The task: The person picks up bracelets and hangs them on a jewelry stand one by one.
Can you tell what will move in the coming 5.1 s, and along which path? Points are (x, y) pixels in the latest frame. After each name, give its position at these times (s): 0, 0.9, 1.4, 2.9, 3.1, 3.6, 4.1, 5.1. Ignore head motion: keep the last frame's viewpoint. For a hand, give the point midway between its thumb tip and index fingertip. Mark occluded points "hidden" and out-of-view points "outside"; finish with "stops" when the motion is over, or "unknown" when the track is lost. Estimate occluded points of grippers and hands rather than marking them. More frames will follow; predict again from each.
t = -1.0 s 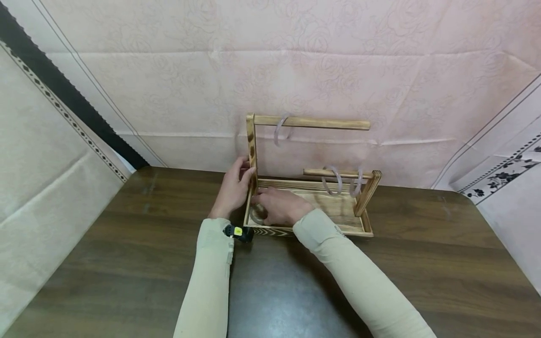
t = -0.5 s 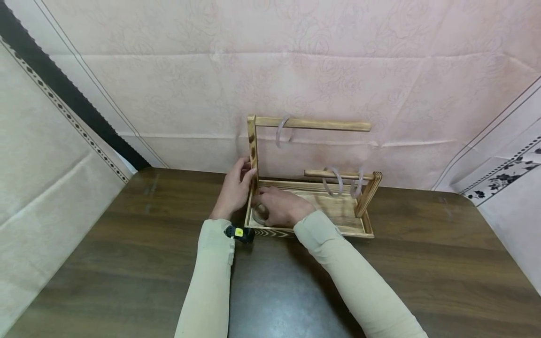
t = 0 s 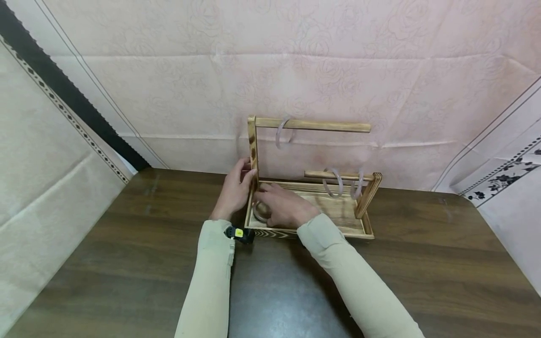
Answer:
translucent pale pink bangle: (262, 211) (263, 208) (265, 204) (280, 184) (281, 183) (288, 176) (295, 170) (308, 162)
right hand: (260, 214) (260, 207) (258, 202) (270, 185) (273, 183) (280, 176) (285, 172) (297, 161)

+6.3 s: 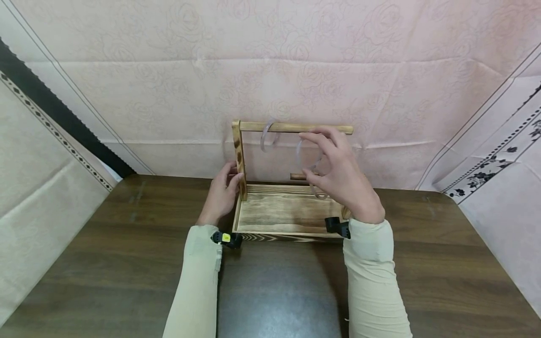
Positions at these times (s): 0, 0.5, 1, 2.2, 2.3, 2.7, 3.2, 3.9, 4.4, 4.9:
translucent pale pink bangle: (310, 154) (319, 151) (327, 149) (341, 145) (343, 144) (347, 142) (347, 140) (339, 139) (334, 139) (329, 139)
right hand: (301, 154) (309, 151) (317, 149) (334, 144) (336, 144) (340, 141) (341, 139) (332, 137) (327, 136) (322, 137)

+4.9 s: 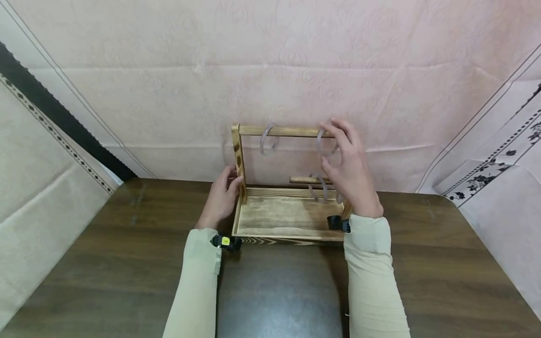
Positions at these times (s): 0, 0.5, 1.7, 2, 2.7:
translucent pale pink bangle: (327, 143) (321, 144) (308, 145) stops
right hand: (321, 140) (315, 141) (300, 145) stops

